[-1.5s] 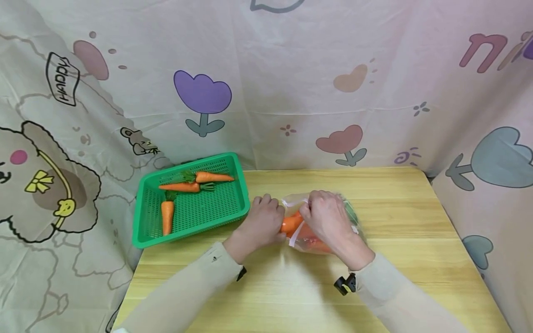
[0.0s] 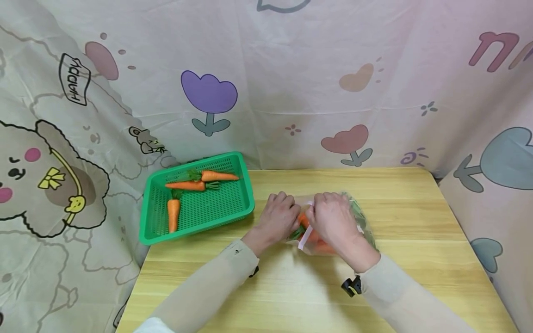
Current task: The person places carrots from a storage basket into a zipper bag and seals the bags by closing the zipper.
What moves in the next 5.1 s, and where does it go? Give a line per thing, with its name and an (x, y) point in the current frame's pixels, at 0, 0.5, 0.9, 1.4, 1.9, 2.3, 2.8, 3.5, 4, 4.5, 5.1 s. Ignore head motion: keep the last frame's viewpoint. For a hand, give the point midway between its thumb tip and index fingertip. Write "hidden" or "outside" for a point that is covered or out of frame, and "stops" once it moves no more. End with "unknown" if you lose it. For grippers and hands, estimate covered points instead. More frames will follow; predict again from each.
orange carrot with green top: (173, 214) (173, 214) (173, 214) (173, 214) (182, 208) (188, 204) (195, 200) (216, 203) (213, 204) (213, 200) (215, 193)
left hand: (290, 217) (251, 205) (203, 193) (177, 195) (171, 202) (173, 208) (186, 202) (207, 200) (191, 209) (190, 209) (191, 200)
right hand: (313, 212) (322, 208) (327, 208) stops

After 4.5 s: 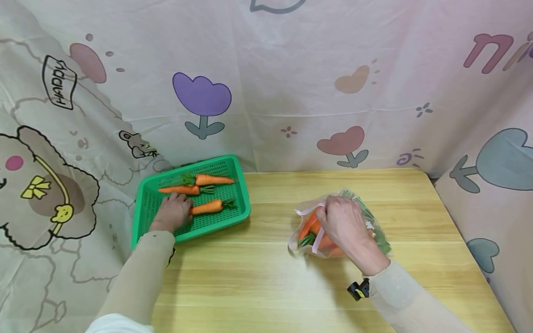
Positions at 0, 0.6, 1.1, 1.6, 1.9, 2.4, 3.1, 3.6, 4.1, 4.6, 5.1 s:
orange carrot with green top: (207, 208) (209, 202) (210, 197) (234, 213) (258, 223) (294, 231) hidden hidden hidden hidden hidden
left hand: (184, 214) (185, 205) (181, 199) (206, 213) (230, 223) (270, 229) (304, 237) (305, 244) (298, 237) (264, 217) (213, 194)
right hand: (324, 214) (326, 215) (326, 215) (325, 214) (323, 212) (316, 213) (312, 216) (312, 216) (316, 216) (322, 215) (332, 213)

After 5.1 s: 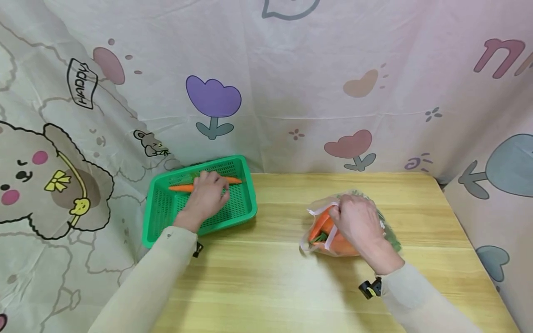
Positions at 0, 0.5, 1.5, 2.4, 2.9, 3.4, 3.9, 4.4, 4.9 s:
orange carrot with green top: (185, 189) (185, 189) (197, 184) (205, 195) (209, 202) (217, 194) (218, 194) (221, 190) (223, 191)
left hand: (221, 193) (181, 184) (180, 186) unknown

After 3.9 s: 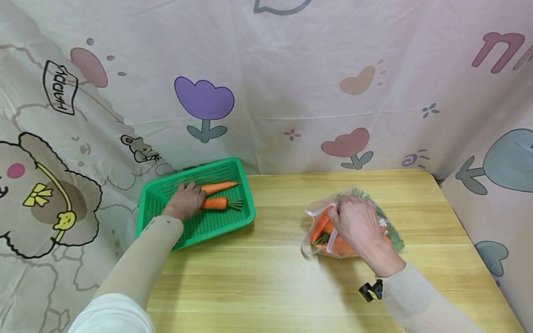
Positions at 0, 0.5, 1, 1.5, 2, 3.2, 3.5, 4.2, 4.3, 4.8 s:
orange carrot with green top: (212, 203) (216, 199) (217, 201) (215, 196) (205, 190) (222, 200) (248, 221) (293, 231) (296, 231) (307, 230)
left hand: (194, 205) (196, 197) (201, 200) (199, 196) (189, 191) (204, 202) (229, 221) (273, 235) (276, 234) (295, 233)
right hand: (337, 215) (339, 215) (340, 214) (338, 215) (339, 216) (340, 214) (338, 214) (328, 217) (327, 217) (324, 220)

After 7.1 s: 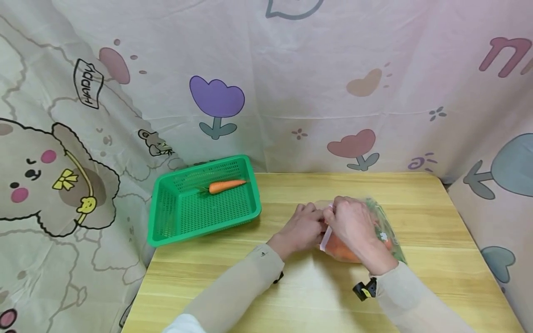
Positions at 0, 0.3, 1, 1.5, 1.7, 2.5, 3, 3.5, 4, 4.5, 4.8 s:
orange carrot with green top: (225, 186) (225, 186) (225, 186) (225, 186) (227, 184) (227, 185) (225, 183) (220, 179) (225, 178) (233, 182) (251, 191)
left hand: (323, 233) (293, 218) (215, 174) (214, 182) (213, 182) (210, 188) (206, 187) (200, 183) (205, 183) (213, 187) (229, 195)

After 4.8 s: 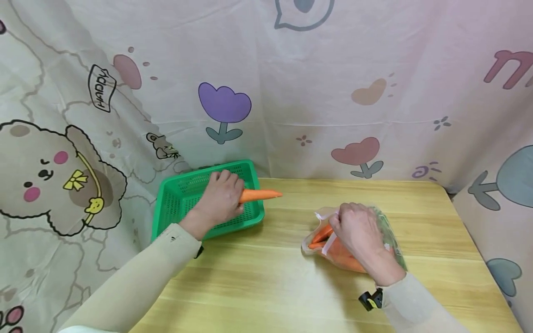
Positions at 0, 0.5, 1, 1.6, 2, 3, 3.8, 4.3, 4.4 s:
orange carrot with green top: (257, 195) (294, 223) (313, 230) (318, 228) (323, 226) (330, 222) hidden hidden hidden
clear zipper bag: (355, 240) (355, 241) (357, 241) (357, 240) (356, 239) (348, 241) (331, 234) (322, 227) (321, 229)
left hand: (233, 198) (269, 227) (292, 234) (314, 232) (324, 228) (314, 215) (295, 202) (278, 201) (267, 203)
right hand: (338, 222) (339, 222) (334, 218) (330, 219) (331, 220) (337, 218) (355, 213) (359, 238) (374, 228)

